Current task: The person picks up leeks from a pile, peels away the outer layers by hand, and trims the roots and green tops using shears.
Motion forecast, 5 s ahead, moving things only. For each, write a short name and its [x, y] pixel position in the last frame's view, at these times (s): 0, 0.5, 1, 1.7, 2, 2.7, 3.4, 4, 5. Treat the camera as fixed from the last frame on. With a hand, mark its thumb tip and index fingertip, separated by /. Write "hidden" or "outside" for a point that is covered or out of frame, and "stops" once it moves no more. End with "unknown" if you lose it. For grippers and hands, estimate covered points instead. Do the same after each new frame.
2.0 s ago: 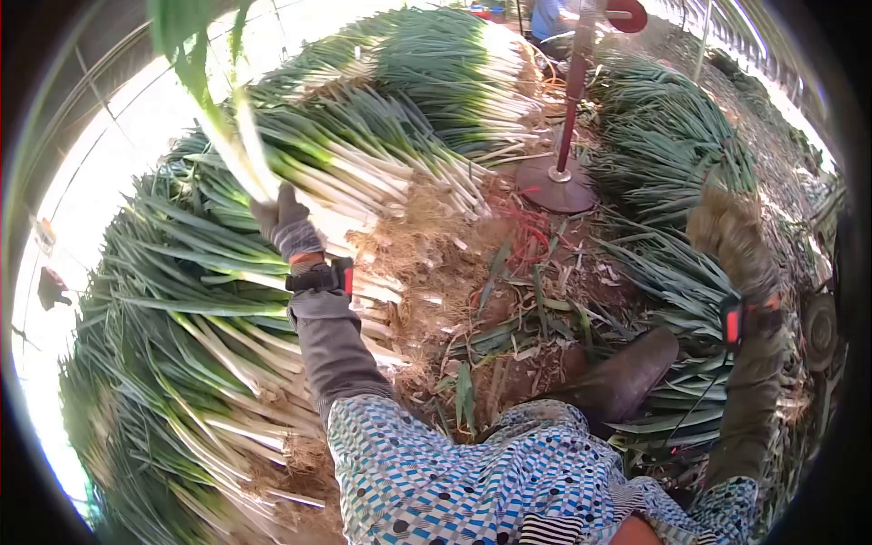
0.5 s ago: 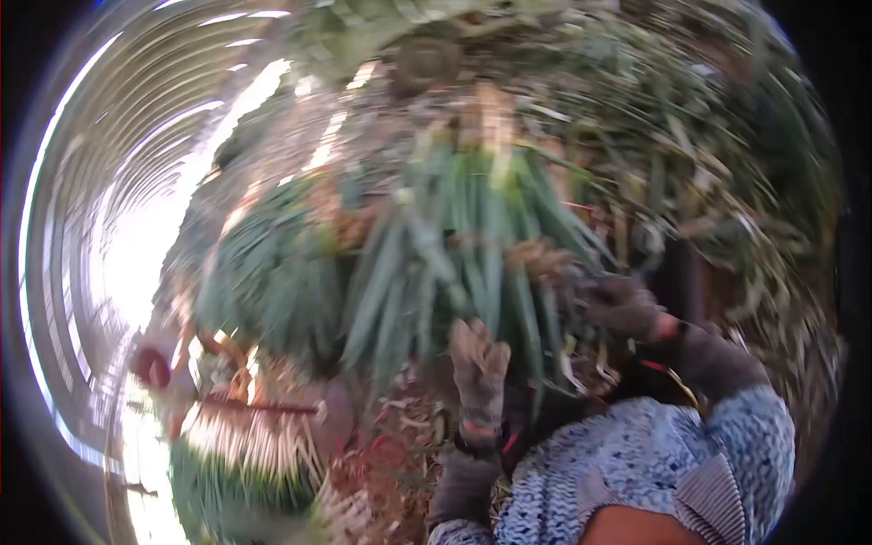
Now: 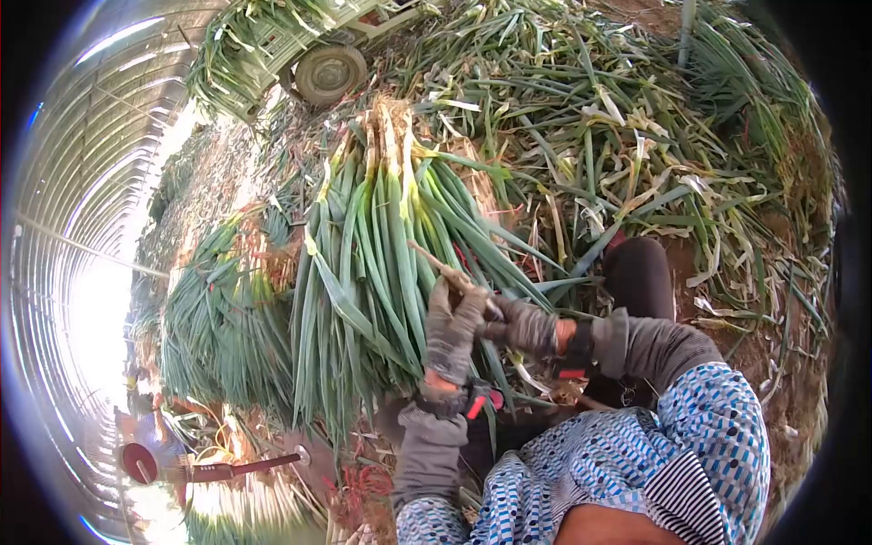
air nozzle tool with yellow hose: [461, 282] [511, 215] [508, 214] [502, 247] [486, 272] [481, 330] [464, 290] [447, 264] [479, 235]
small bunch of leeks: [406, 218] [397, 186] [334, 183] [441, 275] [445, 282] [431, 311] [434, 316] [442, 322] [447, 294]
left hand: [468, 294]/[456, 279] [397, 192]/[389, 193] [316, 155]/[325, 163] [418, 242]/[422, 254] [440, 266]/[447, 276] [439, 304]/[446, 309] [441, 321]/[449, 318] [436, 321]/[434, 318] [460, 283]/[452, 287]
right hand: [482, 337]/[475, 303] [515, 245]/[511, 225] [509, 247]/[510, 233] [511, 280]/[512, 264] [493, 299]/[498, 283] [493, 361]/[497, 336] [468, 326]/[477, 310] [452, 295]/[466, 275] [481, 263]/[480, 240]

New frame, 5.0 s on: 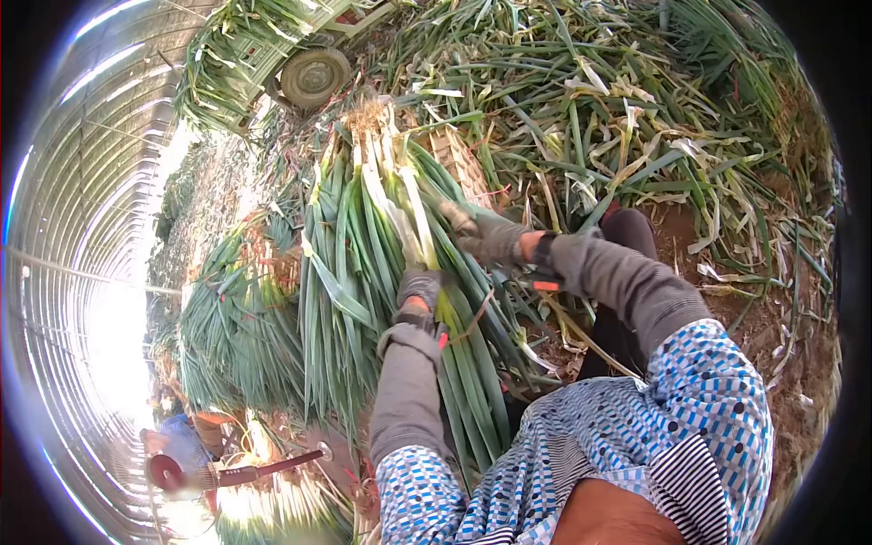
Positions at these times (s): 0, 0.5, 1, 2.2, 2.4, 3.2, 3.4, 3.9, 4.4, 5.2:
air nozzle tool with yellow hose: [458, 219] [499, 178] [499, 178] [481, 198] [485, 200] [456, 264] [437, 228] [430, 203] [434, 225] [497, 194]
small bunch of leeks: [433, 279] [388, 212] [386, 192] [111, 311] [248, 206] [410, 281] [406, 285] [419, 267] [420, 295] [460, 309]
left hand: [449, 267]/[443, 272] [384, 184]/[378, 191] [392, 179]/[385, 187] [177, 167]/[169, 170] [293, 166]/[286, 170] [415, 273]/[411, 271] [411, 283]/[400, 277] [426, 265]/[430, 271] [419, 289]/[426, 289] [400, 266]/[406, 265]
right hand: [461, 246]/[461, 223] [495, 197]/[507, 190] [498, 198]/[503, 192] [476, 213]/[485, 220] [477, 217]/[487, 214] [461, 285]/[464, 270] [439, 251]/[459, 243] [429, 223]/[437, 206] [434, 251]/[452, 246] [496, 217]/[498, 213]

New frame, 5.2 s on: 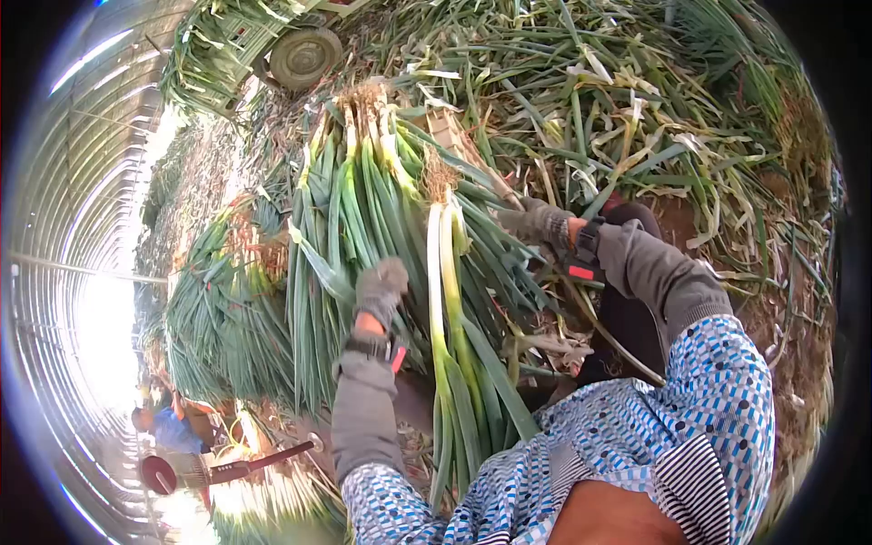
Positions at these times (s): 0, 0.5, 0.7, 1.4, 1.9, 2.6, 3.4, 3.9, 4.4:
air nozzle tool with yellow hose: [501, 191] [495, 185] [502, 184] [533, 175] [535, 211] [433, 221] [435, 229] [453, 226] hidden
single leek: [399, 177] [401, 174] [322, 134] [126, 25] [388, 265] [415, 291] [410, 304] [416, 318] [424, 318]
left hand: [398, 267]/[404, 265] [409, 167]/[406, 170] [334, 122]/[324, 120] [203, 93]/[184, 85] [400, 261]/[391, 251] [416, 274]/[422, 282] [409, 292]/[418, 303] [413, 299]/[422, 308] [412, 299]/[418, 298]
right hand: [501, 217]/[501, 210] [496, 210]/[497, 195] [498, 208]/[496, 203] [531, 187]/[526, 204] [536, 248]/[534, 236] [436, 241]/[431, 239] [437, 223]/[423, 221] [451, 242]/[455, 228] [520, 274]/[527, 266]

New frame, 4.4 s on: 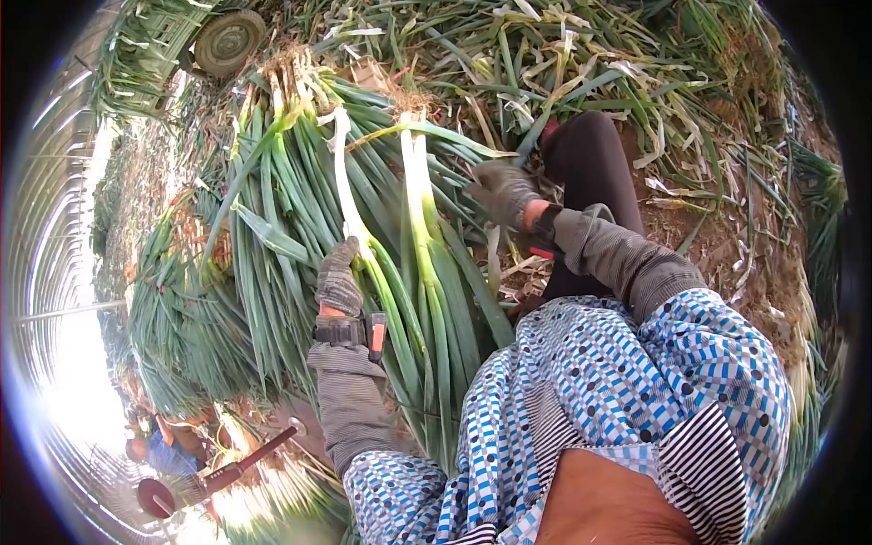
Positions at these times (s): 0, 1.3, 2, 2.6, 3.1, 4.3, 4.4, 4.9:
small bunch of leeks: [424, 245] [377, 246] [367, 363] [412, 344] [412, 352] [294, 320] [234, 297] [366, 220]
left hand: [350, 239]/[358, 239] [373, 244]/[388, 232] [366, 375]/[381, 343] [408, 345]/[413, 312] [427, 364]/[418, 330] [301, 339]/[299, 299] [262, 298]/[258, 250] [404, 405]/[386, 401]
right hand: [462, 196]/[468, 190] [377, 182]/[371, 196] outside [417, 124]/[412, 119] [449, 171]/[424, 142] [366, 300]/[327, 268] [337, 293]/[313, 267] [363, 244]/[368, 248]

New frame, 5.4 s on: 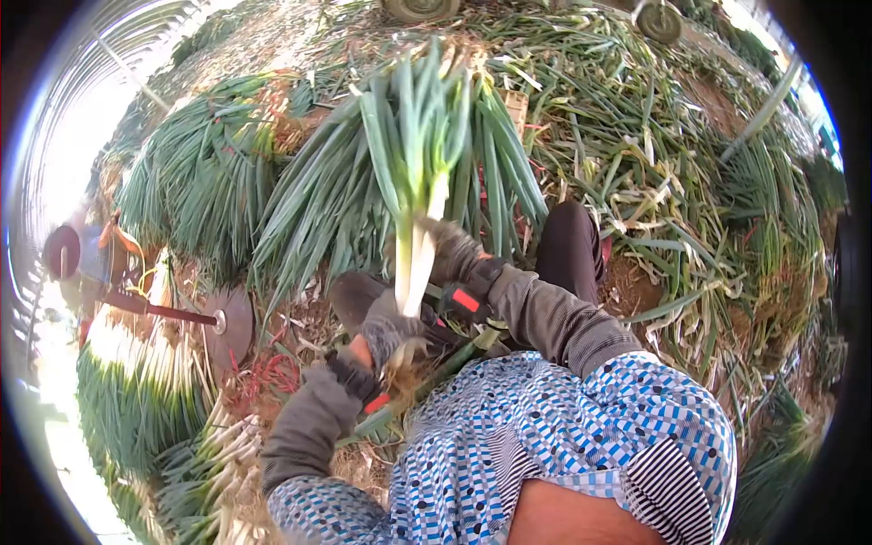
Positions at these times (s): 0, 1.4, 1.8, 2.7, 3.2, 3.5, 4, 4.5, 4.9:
air nozzle tool with yellow hose: hidden hidden hidden [602, 246] [739, 146] [750, 133] [524, 177] [479, 176] [514, 162]
loose leek leaf with white sheath: [450, 365] [450, 365] [450, 365] [501, 283] [552, 310] [514, 312] hidden hidden hidden
left hand: [421, 325]/[418, 305] outside [278, 460]/[255, 456] [431, 251]/[436, 258] [493, 322]/[487, 313] [496, 300]/[489, 288] [538, 194]/[547, 205] [470, 203]/[462, 205] [440, 133]/[434, 122]
right hand: [420, 214]/[403, 223] [501, 249]/[490, 246] [513, 303]/[506, 301] [603, 264]/[587, 260] [707, 182]/[700, 176] [718, 174]/[718, 173] [534, 251]/[553, 217] [478, 211]/[475, 199] [506, 181]/[509, 175]

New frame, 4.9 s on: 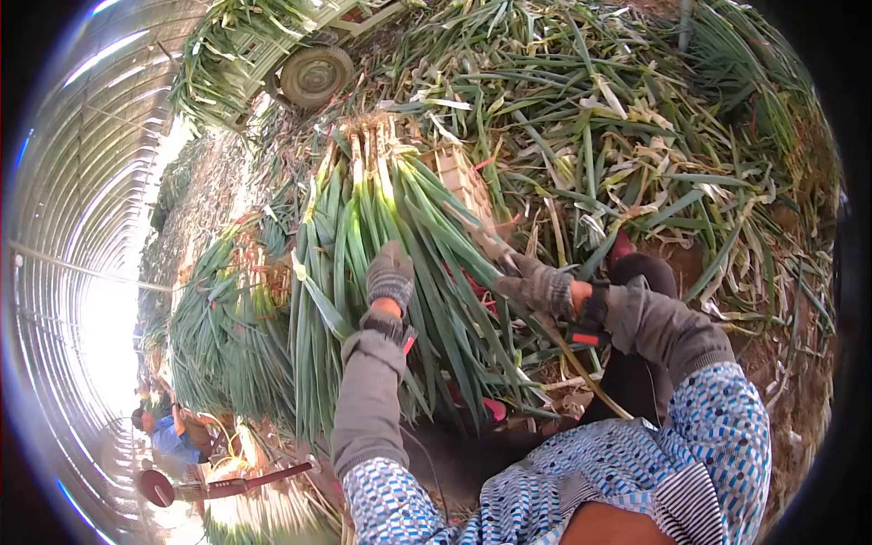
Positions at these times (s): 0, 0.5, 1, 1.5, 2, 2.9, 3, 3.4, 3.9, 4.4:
air nozzle tool with yellow hose: [496, 251] [517, 235] [504, 230] [532, 226] [479, 357] [436, 352] [427, 303] [448, 288] [447, 304] [489, 398]
pair of leeks: [376, 218] [382, 201] [282, 226] [202, 267] [444, 366] [438, 387] [440, 386] [441, 384] [435, 396] [442, 386]
left hand: [404, 256]/[392, 243] [404, 204]/[378, 200] [287, 193]/[277, 193] [231, 234]/[234, 231] [445, 340]/[443, 336] [438, 373]/[439, 366] [443, 375]/[446, 370] [442, 377]/[441, 367] [439, 388]/[443, 371] [445, 385]/[441, 364]
right hand: [498, 284]/[498, 264] [520, 271]/[516, 242] [504, 264]/[503, 244] [524, 264]/[524, 267] [494, 384]/[502, 357] [454, 367]/[431, 334] [445, 327]/[430, 302] [456, 303]/[449, 292] [460, 330]/[468, 319] [505, 439]/[509, 416]

